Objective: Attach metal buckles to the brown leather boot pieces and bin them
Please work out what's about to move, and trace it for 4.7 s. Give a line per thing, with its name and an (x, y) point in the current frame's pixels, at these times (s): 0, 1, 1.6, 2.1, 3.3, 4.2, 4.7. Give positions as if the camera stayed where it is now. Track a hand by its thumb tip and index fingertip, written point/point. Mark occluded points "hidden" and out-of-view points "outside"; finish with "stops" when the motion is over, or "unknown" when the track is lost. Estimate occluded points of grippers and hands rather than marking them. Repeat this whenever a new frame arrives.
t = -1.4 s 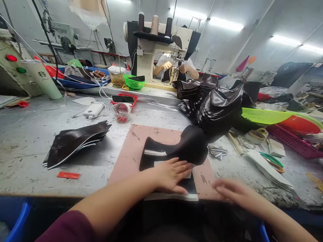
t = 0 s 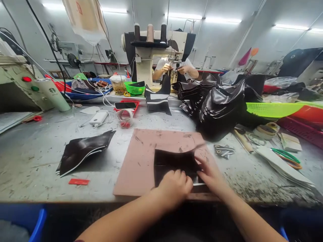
brown leather boot side panel: (177, 167) (187, 163) (187, 163) (188, 163) (188, 158) (185, 159) (190, 158)
leather strap with gold buckle: hidden hidden hidden hidden hidden (242, 144) (231, 176)
left hand: (186, 181)/(187, 179) (170, 182)/(167, 186) (169, 182)/(169, 184) (171, 182)/(169, 185) (184, 188)/(180, 168) (208, 190)/(200, 167) (234, 184)/(227, 179)
right hand: (196, 170)/(192, 154) (173, 185)/(171, 187) (173, 185)/(173, 188) (172, 185)/(173, 188) (273, 191)/(270, 189) (250, 147)/(245, 146) (237, 181)/(234, 170)

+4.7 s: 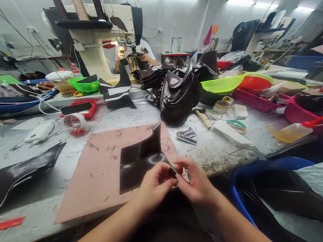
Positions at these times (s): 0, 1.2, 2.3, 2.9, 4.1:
leather strap with gold buckle: (174, 172) (165, 183) (162, 171) (163, 174) (158, 172)
left hand: (176, 180)/(173, 175) (167, 183)/(163, 189) (158, 169)/(159, 173) (159, 170)/(161, 174) (149, 175)/(147, 172)
right hand: (179, 176)/(174, 167) (167, 178)/(163, 183) (187, 160)/(188, 159) (185, 173)/(177, 171) (194, 154)/(187, 151)

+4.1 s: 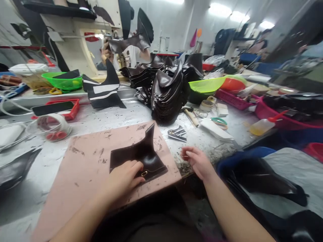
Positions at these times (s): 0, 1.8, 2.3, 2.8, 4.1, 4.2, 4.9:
large brown leather boot piece with toe: (270, 180) hidden (317, 159) outside (121, 225) (122, 224) (130, 208)

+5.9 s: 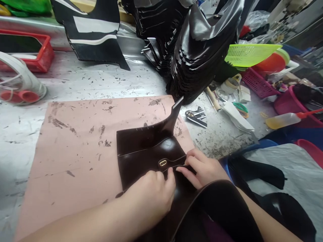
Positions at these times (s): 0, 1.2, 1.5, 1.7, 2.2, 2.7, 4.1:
brown leather boot side panel: (149, 149) (157, 141) (151, 140) (143, 159) (128, 198) (133, 232) (139, 210)
leather strap with gold buckle: (170, 163) (172, 159) (177, 160) hidden hidden hidden hidden
large brown leather boot piece with toe: (194, 205) (171, 194) (175, 191) (152, 182) (95, 163) (135, 171) (143, 148)
white reinforcement strip: hidden hidden hidden (221, 109) (217, 108) (157, 193) (144, 164)
left hand: (164, 195)/(171, 182) (157, 145)/(163, 133) (159, 116)/(150, 111) unknown
right hand: (182, 166)/(188, 168) (187, 156)/(196, 153) (228, 113)/(222, 113) (238, 113)/(238, 113) (241, 122)/(238, 118) (191, 207)/(188, 219) (126, 191)/(113, 187)

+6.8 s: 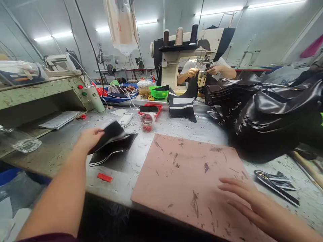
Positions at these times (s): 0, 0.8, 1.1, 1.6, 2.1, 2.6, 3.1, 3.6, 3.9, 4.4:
brown leather boot side panel: (127, 150) (212, 179) (210, 179) (206, 178) (208, 178) (223, 173) (213, 174) (217, 179) stops
leather strap with gold buckle: hidden hidden hidden hidden hidden hidden (308, 188) (292, 238) outside (244, 233)
right hand: (228, 198)/(217, 188) (209, 208)/(202, 205) (189, 203)/(185, 205) (190, 203)/(187, 207) (291, 221)/(292, 219) outside (322, 196)/outside (293, 233)/(292, 237) outside/(290, 241) outside

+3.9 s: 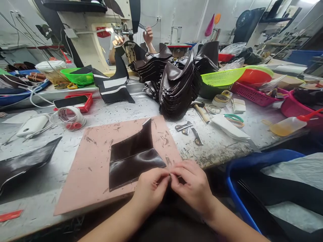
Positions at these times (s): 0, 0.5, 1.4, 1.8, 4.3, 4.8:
brown leather boot side panel: (135, 157) (135, 157) (135, 156) (136, 155) (140, 140) (140, 140)
leather strap with gold buckle: (171, 176) (151, 187) (153, 169) (153, 169) hidden (145, 166)
large brown leather boot piece with toe: hidden hidden hidden hidden (276, 198) outside
left hand: (167, 176)/(173, 178) (153, 191)/(150, 195) (149, 168)/(148, 173) (147, 169)/(147, 172) unknown
right hand: (175, 171)/(170, 175) (195, 191)/(193, 197) (182, 159)/(179, 158) (172, 178)/(159, 174) (277, 189)/(277, 192) outside

